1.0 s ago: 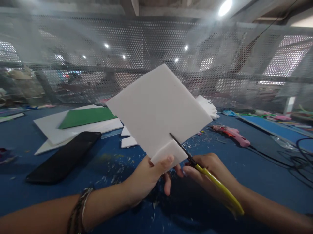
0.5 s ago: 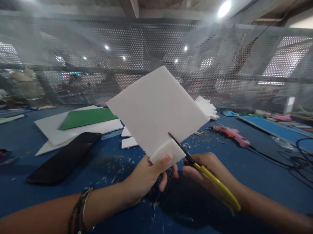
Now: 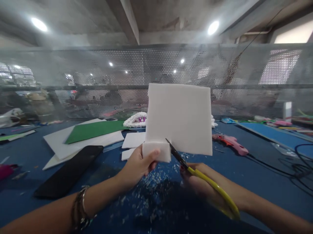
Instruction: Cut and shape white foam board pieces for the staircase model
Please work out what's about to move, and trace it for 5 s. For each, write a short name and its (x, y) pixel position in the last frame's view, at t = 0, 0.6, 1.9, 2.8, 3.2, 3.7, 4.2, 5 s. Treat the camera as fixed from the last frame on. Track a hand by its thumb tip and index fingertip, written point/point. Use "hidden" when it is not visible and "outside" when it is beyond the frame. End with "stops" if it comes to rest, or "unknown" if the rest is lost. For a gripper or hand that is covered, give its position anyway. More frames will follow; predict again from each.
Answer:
large white foam sheet: (179, 118) (152, 100) (162, 135) (145, 178) (134, 181) (151, 121) (149, 117) (142, 127)
scissors with yellow and red handles: (187, 168) (189, 167) (145, 110) (168, 119) (173, 133) (194, 141) (193, 137) (182, 132)
small white foam rectangle: (157, 152) (140, 128) hidden hidden hidden (178, 138) (176, 134) (170, 135)
left hand: (162, 149)/(157, 155) (145, 128)/(143, 134) (145, 127)/(143, 126) (162, 133)/(158, 138) (164, 143)/(163, 142) (174, 180)/(166, 176) (178, 144)/(177, 148) (156, 138)/(166, 144)
right hand: (184, 179)/(192, 188) (192, 179)/(196, 187) (145, 121)/(146, 117) (163, 128)/(167, 134) (167, 147)/(172, 145) (180, 141)/(182, 143) (179, 138)/(182, 141) (173, 137)/(178, 142)

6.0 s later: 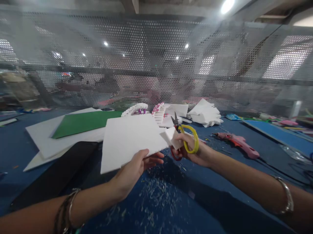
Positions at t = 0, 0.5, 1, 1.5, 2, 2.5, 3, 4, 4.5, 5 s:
large white foam sheet: (132, 140) (133, 145) (128, 143) (129, 145) (132, 146) (134, 146) (133, 145) (148, 115) (141, 99) (174, 114)
scissors with yellow and red handles: (179, 133) (176, 130) (176, 127) (177, 128) (175, 131) (176, 133) (177, 131) (178, 145) (189, 129) (168, 154)
small white foam rectangle: (171, 136) (166, 142) (165, 139) (165, 142) (165, 144) (167, 145) (167, 144) (157, 147) (141, 131) (132, 129)
left hand: (151, 151)/(160, 155) (158, 157)/(164, 167) (153, 154)/(160, 164) (151, 155)/(159, 166) (150, 157)/(159, 169) (151, 156)/(161, 167) (150, 157)/(160, 166) (156, 153)/(157, 158) (137, 132)/(137, 134) (143, 137)/(144, 140)
right hand: (172, 136)/(174, 144) (167, 133)/(167, 140) (165, 133)/(171, 137) (166, 136)/(170, 136) (165, 141)/(169, 139) (167, 142)/(169, 139) (166, 141)/(170, 140) (163, 149)/(164, 152) (178, 127)/(180, 135) (154, 148)/(156, 149)

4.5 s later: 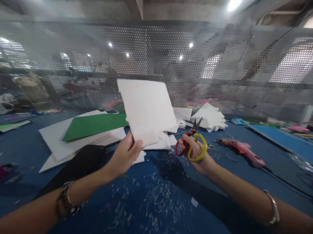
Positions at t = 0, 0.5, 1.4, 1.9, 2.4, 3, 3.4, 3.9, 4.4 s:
large white foam sheet: (147, 107) (179, 123) (179, 125) (149, 101) (149, 101) (149, 98) (145, 98) (143, 98) (158, 99)
scissors with yellow and red handles: (192, 138) (172, 164) (185, 165) (167, 147) (152, 186) (157, 172) (159, 167) (170, 153) (167, 157)
small white foam rectangle: (146, 138) (137, 137) (154, 148) (131, 124) (132, 126) (129, 123) (127, 121) (127, 123) (138, 131)
left hand: (142, 140)/(142, 141) (148, 145)/(149, 147) (158, 151)/(161, 147) (135, 123)/(136, 125) (138, 126)/(137, 129) (134, 122)/(134, 126) (131, 119)/(131, 122) (131, 122)/(132, 124) (144, 130)/(148, 133)
right hand: (181, 135)/(183, 143) (158, 157)/(160, 157) (164, 150)/(161, 147) (158, 158)/(165, 161) (149, 170)/(158, 173) (163, 186)/(164, 169) (167, 174)/(173, 173) (164, 160)/(161, 160) (157, 174)/(159, 165)

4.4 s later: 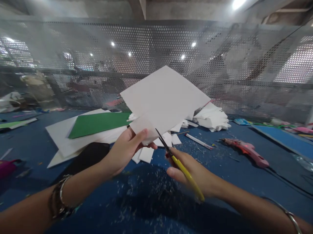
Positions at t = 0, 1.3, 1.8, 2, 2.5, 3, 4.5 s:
large white foam sheet: (164, 99) (165, 106) (161, 99) (160, 99) (161, 103) (159, 108) (174, 103)
scissors with yellow and red handles: (172, 155) (175, 160) (175, 157) (176, 158) (174, 158) (174, 157) (177, 146)
small white foam rectangle: (144, 129) (150, 140) (148, 138) (148, 140) (149, 140) (149, 140) (146, 127)
left hand: (150, 128)/(153, 131) (157, 143)/(162, 152) (158, 143)/(162, 143) (157, 143)/(163, 151) (157, 142)/(160, 158) (156, 142)/(158, 156) (147, 129)/(146, 128)
right hand: (163, 171)/(163, 163) (165, 166)/(171, 171) (164, 160)/(170, 168) (164, 160)/(169, 168) (165, 161)/(174, 170) (164, 159)/(175, 171) (173, 143)/(179, 163)

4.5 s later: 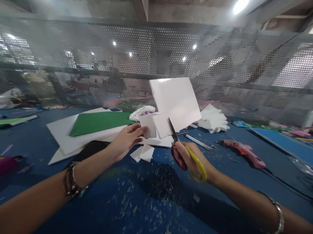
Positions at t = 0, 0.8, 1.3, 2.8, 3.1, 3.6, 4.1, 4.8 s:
large white foam sheet: (176, 103) (175, 106) (170, 107) (179, 101) (179, 99) (173, 107) (173, 105) (177, 106)
scissors with yellow and red handles: (178, 144) (172, 153) (170, 153) (175, 154) stops
small white foam rectangle: (148, 125) (152, 135) (151, 136) (155, 139) (155, 139) (155, 140) (155, 140) (157, 142)
left hand: (148, 127)/(148, 127) (153, 136)/(151, 133) (153, 136)/(154, 139) (155, 140)/(155, 148) (156, 141)/(155, 149) (156, 142)/(156, 150) (157, 142)/(155, 149) (158, 144)/(159, 151)
right hand: (173, 141)/(179, 161) (164, 154)/(172, 165) (163, 163)/(167, 167) (166, 157)/(174, 167) (165, 161)/(170, 165) (169, 154)/(179, 171) (169, 156)/(174, 166) (166, 157)/(168, 167)

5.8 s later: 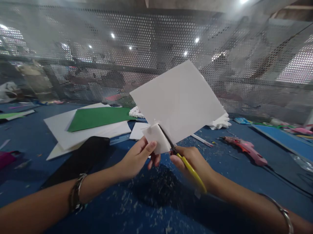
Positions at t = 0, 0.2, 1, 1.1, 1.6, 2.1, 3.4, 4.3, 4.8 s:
large white foam sheet: (179, 101) (173, 104) (171, 116) (171, 116) (171, 116) (165, 130) (158, 111) (127, 119) (125, 118)
scissors with yellow and red handles: (178, 153) (179, 152) (184, 141) (180, 145) (176, 154) (175, 156) (190, 153) stops
small white foam rectangle: (157, 138) (156, 139) (156, 198) (151, 203) (148, 176) (148, 176) (148, 176) (149, 176) (146, 151)
left hand: (159, 140)/(159, 148) (159, 140)/(157, 148) (155, 200)/(147, 203) (148, 202)/(137, 203) (147, 157)/(142, 149) (153, 127)/(152, 125) (138, 121)/(139, 114) (117, 125)/(116, 124) (115, 124)/(115, 124)
right hand: (169, 157)/(174, 164) (169, 154)/(177, 166) (173, 142)/(182, 153) (172, 146)/(181, 152) (170, 154)/(178, 154) (171, 155)/(178, 154) (162, 164)/(160, 177) (149, 187)/(143, 169) (153, 154)/(139, 147)

